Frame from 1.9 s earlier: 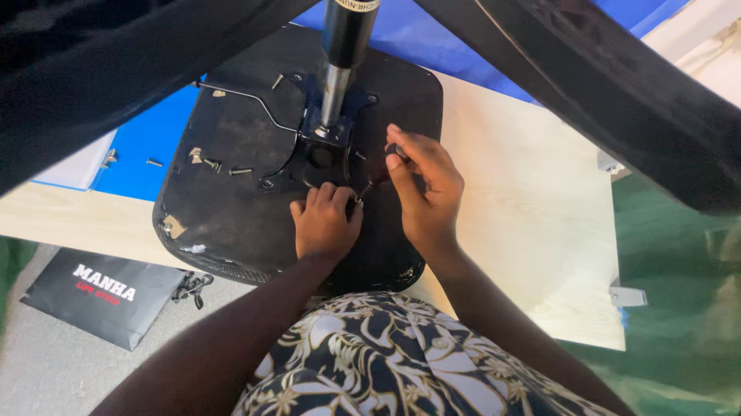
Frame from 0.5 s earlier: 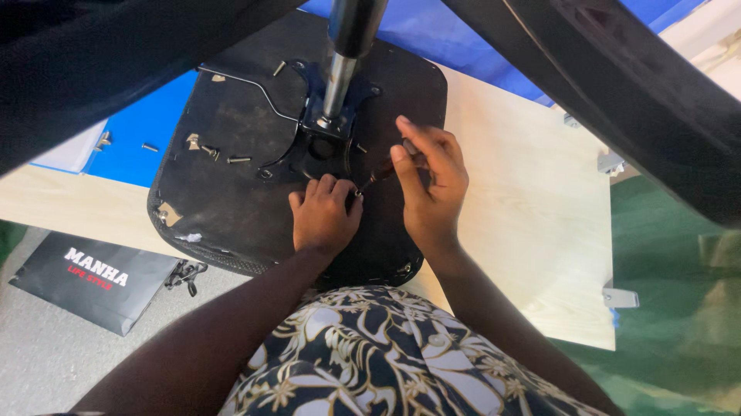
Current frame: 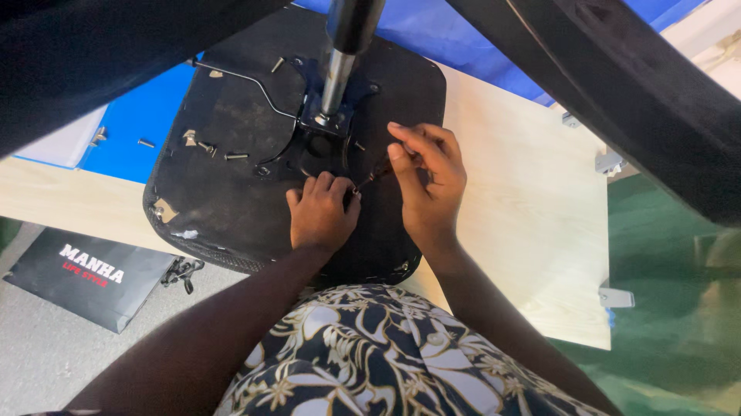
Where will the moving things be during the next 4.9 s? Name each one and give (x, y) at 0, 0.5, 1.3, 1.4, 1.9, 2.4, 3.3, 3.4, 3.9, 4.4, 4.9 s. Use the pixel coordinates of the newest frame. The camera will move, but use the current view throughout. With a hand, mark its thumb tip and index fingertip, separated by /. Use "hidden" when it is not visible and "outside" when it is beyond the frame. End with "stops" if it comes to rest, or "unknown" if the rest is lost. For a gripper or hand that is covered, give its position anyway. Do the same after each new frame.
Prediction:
right hand: (394, 148)/(393, 126) (398, 147)/(393, 121) (411, 151)/(402, 121) (397, 151)/(404, 117) (393, 152)/(393, 120) (400, 148)/(396, 122) (401, 147)/(396, 125) (398, 149)/(400, 125) stops

